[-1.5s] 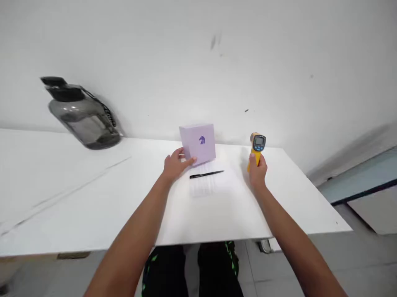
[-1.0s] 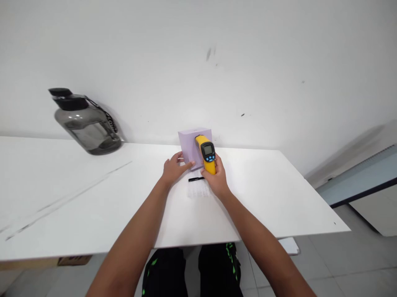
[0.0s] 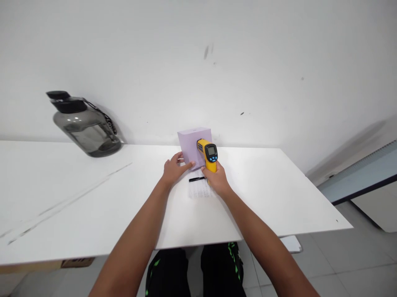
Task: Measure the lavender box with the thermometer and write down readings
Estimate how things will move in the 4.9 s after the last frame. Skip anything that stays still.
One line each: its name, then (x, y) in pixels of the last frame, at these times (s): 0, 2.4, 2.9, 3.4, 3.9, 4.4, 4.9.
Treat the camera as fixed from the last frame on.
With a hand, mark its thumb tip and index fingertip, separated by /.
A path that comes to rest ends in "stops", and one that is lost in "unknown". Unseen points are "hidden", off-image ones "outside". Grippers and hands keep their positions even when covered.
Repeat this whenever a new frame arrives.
yellow infrared thermometer: (209, 154) (210, 155) (209, 155) (229, 145) (231, 157) (234, 161) (234, 161)
black pen: (198, 178) (198, 178) (198, 178) (198, 178) (198, 178) (207, 171) (234, 180)
right hand: (201, 167)/(205, 165) (203, 167)/(210, 155) (203, 167)/(209, 155) (223, 158)/(234, 148) (232, 165)/(236, 158) (219, 170)/(217, 171) (214, 177)/(216, 188)

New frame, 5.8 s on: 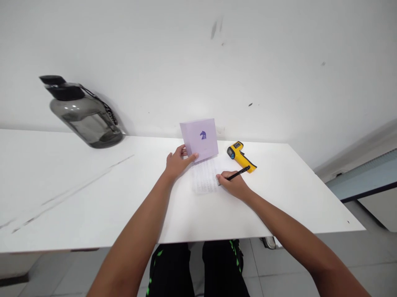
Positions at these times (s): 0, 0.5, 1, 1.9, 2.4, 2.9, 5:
yellow infrared thermometer: (239, 155) (239, 155) (239, 155) (239, 155) (236, 153) (255, 138) (232, 146)
black pen: (234, 175) (233, 175) (234, 175) (214, 181) stops
right hand: (217, 176)/(224, 185) (216, 176)/(224, 185) (217, 176)/(225, 185) (224, 171)/(219, 166) (235, 161)/(243, 152) (244, 152)/(251, 144) (220, 153)/(228, 150)

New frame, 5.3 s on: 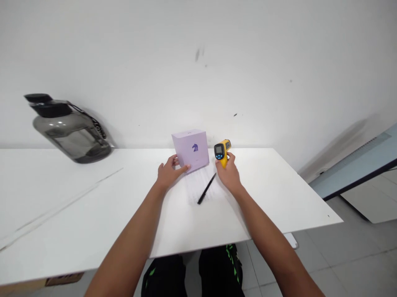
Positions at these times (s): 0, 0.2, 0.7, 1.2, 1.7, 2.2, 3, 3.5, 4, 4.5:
yellow infrared thermometer: (222, 152) (223, 155) (222, 158) (225, 161) stops
black pen: (207, 189) (207, 189) (207, 189) (204, 191) (233, 183) (229, 181) (229, 181) (229, 181) (229, 181) (234, 187)
left hand: (189, 166)/(179, 156) (189, 165)/(179, 157) (190, 166)/(180, 157) (190, 167)/(180, 156) (190, 170)/(180, 156) (192, 172)/(181, 157) stops
right hand: (217, 160)/(224, 154) (222, 164)/(228, 157) (221, 165)/(226, 158) (215, 183)/(208, 184) (214, 179)/(215, 190) (212, 185)/(223, 192) (212, 185)/(222, 192) (213, 184)/(223, 191) (213, 185)/(224, 191) (213, 179)/(215, 185)

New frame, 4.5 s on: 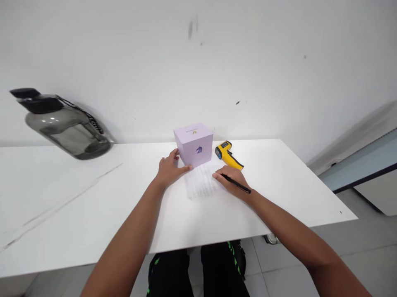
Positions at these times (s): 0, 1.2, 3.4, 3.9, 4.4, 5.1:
yellow infrared thermometer: (227, 154) (227, 154) (201, 157) (201, 157) (202, 155) (206, 153)
black pen: (235, 182) (217, 183) (195, 178) stops
right hand: (213, 175)/(215, 180) (220, 170)/(215, 164) (193, 169)/(200, 164) (194, 168)/(201, 163) (195, 167)/(202, 160) (199, 163)/(210, 149)

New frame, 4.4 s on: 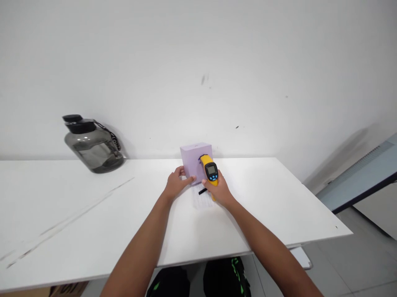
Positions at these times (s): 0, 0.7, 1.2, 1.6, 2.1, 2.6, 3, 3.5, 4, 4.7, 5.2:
yellow infrared thermometer: (210, 170) (213, 168) (231, 167) (232, 167) (231, 167) (234, 172) stops
black pen: (203, 191) (203, 191) (203, 191) (203, 191) (203, 191) (217, 186) (235, 191) stops
right hand: (203, 181)/(208, 175) (206, 177)/(215, 165) (230, 174)/(234, 168) (231, 174)/(234, 169) (229, 177)/(229, 170) (222, 187)/(220, 186) (221, 189)/(220, 197) (217, 192)/(221, 202) (217, 194)/(225, 202) stops

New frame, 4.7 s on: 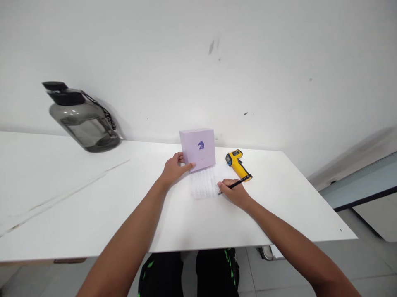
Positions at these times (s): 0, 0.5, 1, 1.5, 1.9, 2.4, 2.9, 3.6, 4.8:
yellow infrared thermometer: (236, 163) (236, 163) (236, 163) (236, 163) (236, 163) (233, 159) (232, 159) (216, 171) (215, 167)
black pen: (234, 184) (235, 185) (235, 184) (235, 183) (236, 188) (214, 199) stops
left hand: (194, 164)/(186, 155) (194, 164)/(186, 155) (194, 164)/(186, 155) (194, 164)/(186, 155) (194, 163)/(185, 155) (193, 161)/(184, 152) (194, 169)/(187, 154) (194, 172)/(188, 157) (196, 172)/(188, 155)
right hand: (217, 184)/(225, 193) (217, 184)/(225, 193) (218, 183)/(227, 193) (218, 183)/(227, 193) (221, 177)/(221, 178) (226, 170)/(224, 163) (226, 168)/(234, 161) (207, 178)/(209, 177) (205, 174)/(206, 172)

